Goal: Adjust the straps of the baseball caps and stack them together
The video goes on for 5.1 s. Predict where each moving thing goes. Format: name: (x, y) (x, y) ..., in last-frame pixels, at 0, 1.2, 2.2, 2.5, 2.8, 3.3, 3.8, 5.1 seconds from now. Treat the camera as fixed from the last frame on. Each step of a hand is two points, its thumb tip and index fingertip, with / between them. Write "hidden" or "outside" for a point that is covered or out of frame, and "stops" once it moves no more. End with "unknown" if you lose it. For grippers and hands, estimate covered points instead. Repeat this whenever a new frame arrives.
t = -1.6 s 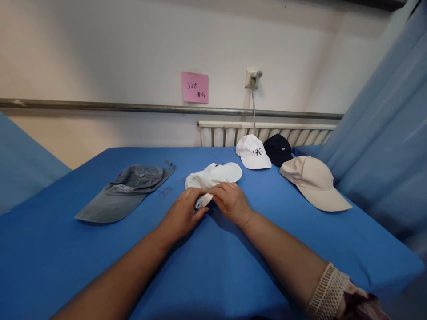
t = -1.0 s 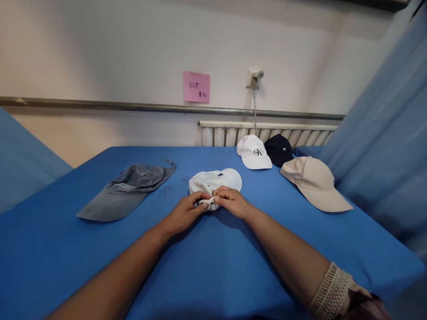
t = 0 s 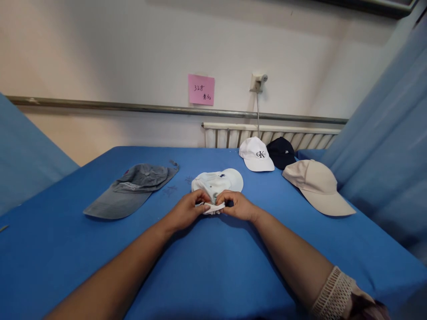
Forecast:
pale blue baseball cap: (217, 184) (215, 180) (215, 188) (215, 189) (217, 189) (217, 189) (216, 187) (218, 198)
left hand: (211, 207)/(211, 204) (209, 202)/(213, 196) (203, 196)/(199, 193) (205, 196)/(201, 193) (212, 203)/(211, 199) (207, 209)/(211, 206) (191, 190)/(191, 185) (197, 196)/(194, 196)
right hand: (220, 211)/(218, 208) (221, 202)/(220, 195) (225, 203)/(220, 202) (222, 203)/(225, 204) (222, 200)/(222, 188) (227, 199)/(223, 194) (237, 194)/(235, 191) (239, 189)/(237, 185)

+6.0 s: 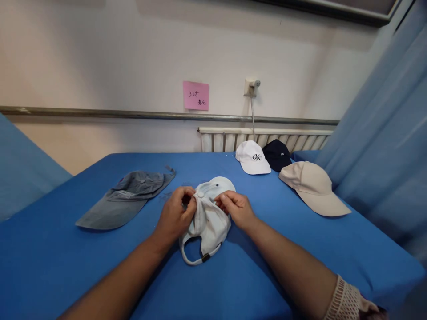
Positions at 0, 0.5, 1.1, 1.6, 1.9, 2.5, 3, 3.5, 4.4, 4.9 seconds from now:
left hand: (196, 199)/(196, 198) (203, 201)/(204, 199) (198, 199)/(199, 199) (203, 201)/(204, 200) (206, 202)/(206, 200) (199, 198)/(199, 197) (193, 197)/(195, 194) (190, 226)/(187, 228) unknown
right hand: (219, 199)/(214, 203) (219, 204)/(215, 204) (228, 192)/(231, 193) (213, 216)/(214, 210) (216, 211)/(214, 201) (222, 208)/(220, 193) (229, 208)/(225, 193) (229, 207)/(225, 194) (220, 212)/(217, 206) (226, 203)/(222, 201)

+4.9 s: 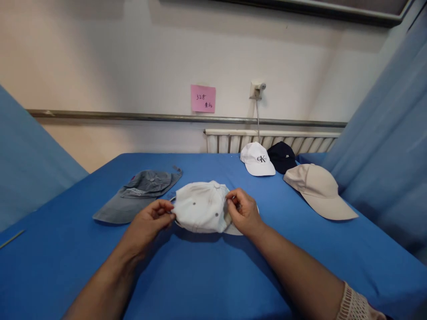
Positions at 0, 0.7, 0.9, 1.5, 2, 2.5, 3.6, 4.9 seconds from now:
pale blue baseball cap: (208, 208) (210, 210) (212, 209) (216, 198) (249, 183) (293, 189) (290, 193) (290, 193)
gray denim baseball cap: (137, 192) (137, 192) (137, 192) (137, 192) (137, 192) (137, 192) (137, 192) (189, 182)
left hand: (179, 216)/(174, 209) (168, 199)/(162, 193) (192, 196)/(194, 180) (196, 177)/(205, 173) (217, 169)/(222, 160) (210, 206)/(213, 205) (209, 209)/(213, 209) (189, 200)/(194, 203)
right hand: (231, 202)/(227, 200) (244, 197)/(246, 196) (242, 197)/(244, 195) (244, 195)/(244, 196) (277, 199)/(278, 202) (319, 213)/(318, 211) (318, 225)/(325, 219) (234, 197)/(233, 192)

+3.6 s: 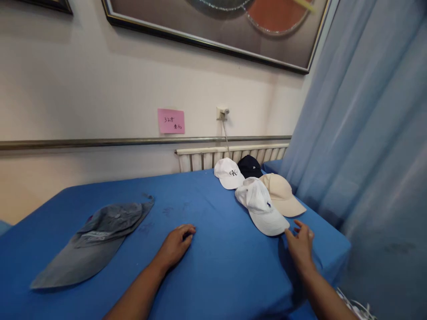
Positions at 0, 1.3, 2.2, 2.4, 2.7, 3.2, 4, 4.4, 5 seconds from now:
gray denim baseball cap: (97, 238) (170, 214) (174, 212) (182, 216) stops
left hand: (193, 237)/(197, 236) (170, 232)/(176, 234) (178, 223)/(183, 223) (177, 219)/(184, 219) (186, 223)/(189, 224) (201, 243)/(203, 233) (200, 240)/(196, 246) (188, 230)/(188, 220) (192, 222)/(195, 231)
right hand: (285, 228)/(290, 221) (215, 219)/(214, 213) (215, 220)/(213, 217) (211, 226)/(209, 216) (205, 233)/(197, 216) (208, 218)/(207, 225) (208, 220)/(206, 222) (208, 222)/(202, 216) (205, 227)/(202, 215)

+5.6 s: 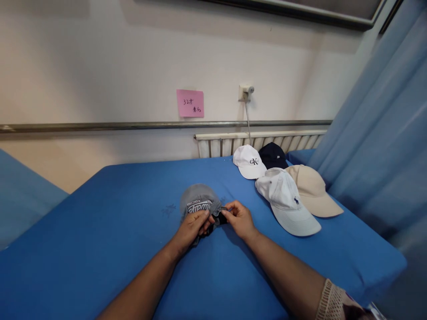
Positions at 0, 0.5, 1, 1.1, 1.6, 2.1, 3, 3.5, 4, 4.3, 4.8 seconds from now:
left hand: (210, 210)/(214, 223) (213, 218)/(215, 230) (211, 214)/(213, 224) (212, 214)/(213, 223) (213, 214)/(210, 225) (213, 219)/(209, 229) (218, 228)/(220, 213) (217, 227)/(216, 224) (217, 224)/(219, 217) (215, 220)/(213, 215) (215, 220)/(212, 218)
right hand: (222, 211)/(225, 212) (216, 223)/(221, 221) (213, 228)/(215, 219) (213, 227)/(215, 219) (218, 220)/(219, 215) (216, 226)/(216, 218) (219, 218)/(220, 215) (222, 216)/(224, 212) (226, 215)/(225, 215) (221, 216)/(220, 215) (216, 224)/(214, 219)

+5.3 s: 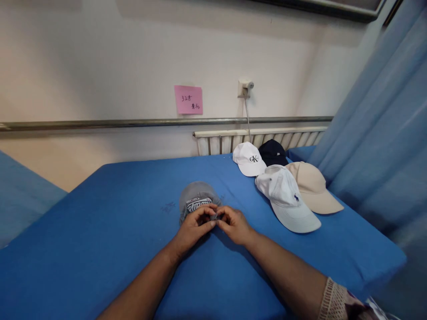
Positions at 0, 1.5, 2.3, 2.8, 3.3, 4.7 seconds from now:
left hand: (216, 222)/(215, 218) (211, 214)/(209, 218) (212, 216)/(209, 215) (213, 218)/(210, 221) (216, 224)/(208, 226) (212, 227)/(208, 227)

